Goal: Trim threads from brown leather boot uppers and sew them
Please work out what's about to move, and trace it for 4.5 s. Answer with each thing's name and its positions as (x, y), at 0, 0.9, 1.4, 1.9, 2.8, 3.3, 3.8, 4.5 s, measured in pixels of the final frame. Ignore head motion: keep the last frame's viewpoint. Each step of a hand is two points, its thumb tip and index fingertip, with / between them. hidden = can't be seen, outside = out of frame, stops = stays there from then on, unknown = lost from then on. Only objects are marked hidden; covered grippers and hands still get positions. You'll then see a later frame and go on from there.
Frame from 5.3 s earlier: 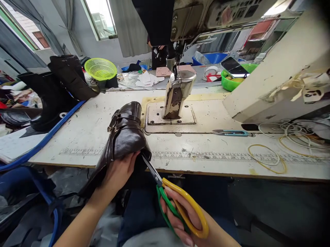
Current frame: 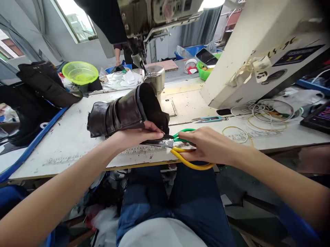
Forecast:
green and yellow scissors: (176, 145) (195, 158) (173, 151) (165, 150) (155, 124) (187, 90) (150, 143) (162, 139)
brown leather boot upper with buckle: (128, 113) (139, 117) (139, 117) (138, 116) (129, 114) (132, 134) (121, 177) (116, 163)
right hand: (181, 150)/(189, 148) (202, 156)/(203, 154) (181, 159)/(180, 155) (167, 157)/(170, 154) (178, 116)/(167, 118) (178, 105)/(191, 98) (156, 152)/(158, 146) (169, 149)/(169, 145)

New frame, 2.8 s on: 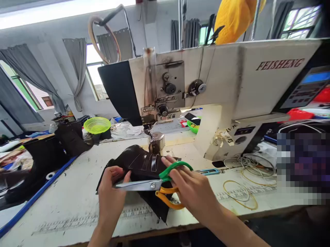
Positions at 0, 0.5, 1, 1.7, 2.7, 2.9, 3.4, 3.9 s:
green and yellow scissors: (162, 184) (182, 159) (156, 201) (168, 196) (208, 208) (205, 204) (191, 201) (187, 204)
brown leather boot upper with buckle: (140, 172) (143, 192) outside (123, 230) (164, 219) (164, 220) (160, 231) (153, 227)
left hand: (128, 174)/(121, 174) (136, 170)/(140, 165) (132, 212)/(127, 227) (158, 209)/(164, 212) (162, 204)/(165, 209) (163, 203)/(165, 209) (163, 200)/(164, 206) (161, 189)/(160, 198)
right hand: (179, 177)/(171, 178) (178, 169)/(185, 165) (164, 214)/(165, 206) (176, 210)/(176, 204) (214, 214)/(213, 204) (208, 208)/(212, 201) (195, 203)/(201, 196) (193, 204)/(198, 198)

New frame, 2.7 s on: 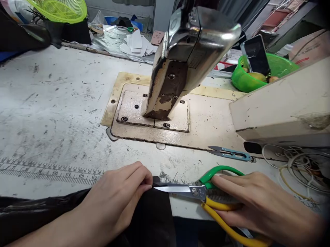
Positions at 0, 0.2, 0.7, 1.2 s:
green and yellow scissors: (207, 196) (208, 194) (191, 188) (184, 190)
brown leather boot upper with buckle: (139, 220) (138, 222) (126, 239) (111, 242)
left hand: (144, 182)/(146, 191) (145, 182)/(147, 192) (147, 180)/(146, 189) (149, 171)/(142, 180)
right hand: (212, 204)/(222, 200) (210, 199)/(225, 200) (196, 193)/(213, 194) (193, 194)/(209, 198)

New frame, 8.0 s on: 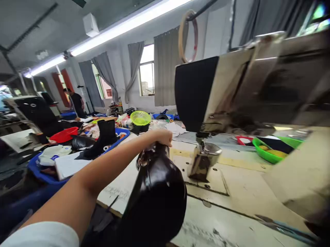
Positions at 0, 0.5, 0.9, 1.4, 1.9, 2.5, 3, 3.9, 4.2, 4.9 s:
green and yellow scissors: hidden outside outside outside outside outside outside (155, 226) (172, 212) (180, 225)
brown leather boot upper with buckle: (156, 192) (206, 225) (183, 225) (167, 205) (165, 207) (162, 216) (162, 221) (147, 188) (142, 184) (139, 180)
left hand: (172, 143)/(168, 140) (216, 176)/(204, 174) (185, 212)/(182, 224) (184, 220)/(189, 225) (183, 210)/(185, 223) (188, 216)/(187, 222) (188, 206)/(183, 206) (159, 203)/(160, 209) (146, 210)/(150, 199) (149, 200)/(152, 189)

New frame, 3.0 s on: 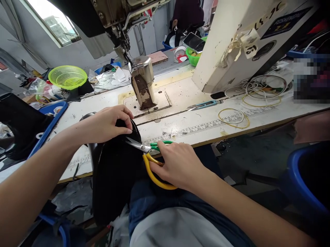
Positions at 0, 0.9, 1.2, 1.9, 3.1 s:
green and yellow scissors: (150, 152) (120, 160) (130, 143) (139, 146) (165, 156)
brown leather boot upper with buckle: (112, 154) (90, 141) (92, 142) (93, 140) (110, 138)
left hand: (133, 130)/(131, 132) (110, 144)/(116, 147) (107, 156)/(109, 147) (111, 148)/(112, 139) (123, 149)/(122, 142)
right hand: (149, 158)/(161, 157) (117, 148)/(122, 146) (131, 145)/(140, 145) (142, 149)/(150, 149) (158, 163)/(174, 166)

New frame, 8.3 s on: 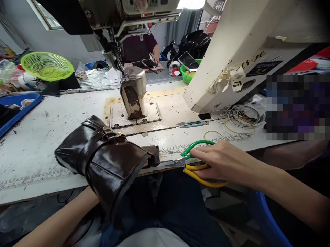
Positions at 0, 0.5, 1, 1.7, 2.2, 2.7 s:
green and yellow scissors: (188, 163) (188, 162) (181, 168) (163, 172) (151, 174) (158, 165)
brown leather boot upper with buckle: hidden hidden (100, 161) (96, 162) (89, 156) (84, 152)
right hand: (196, 162)/(204, 164) (196, 159)/(203, 161) (183, 169)/(192, 169) (170, 179)/(174, 170) (152, 180)/(156, 169) (160, 169)/(167, 166)

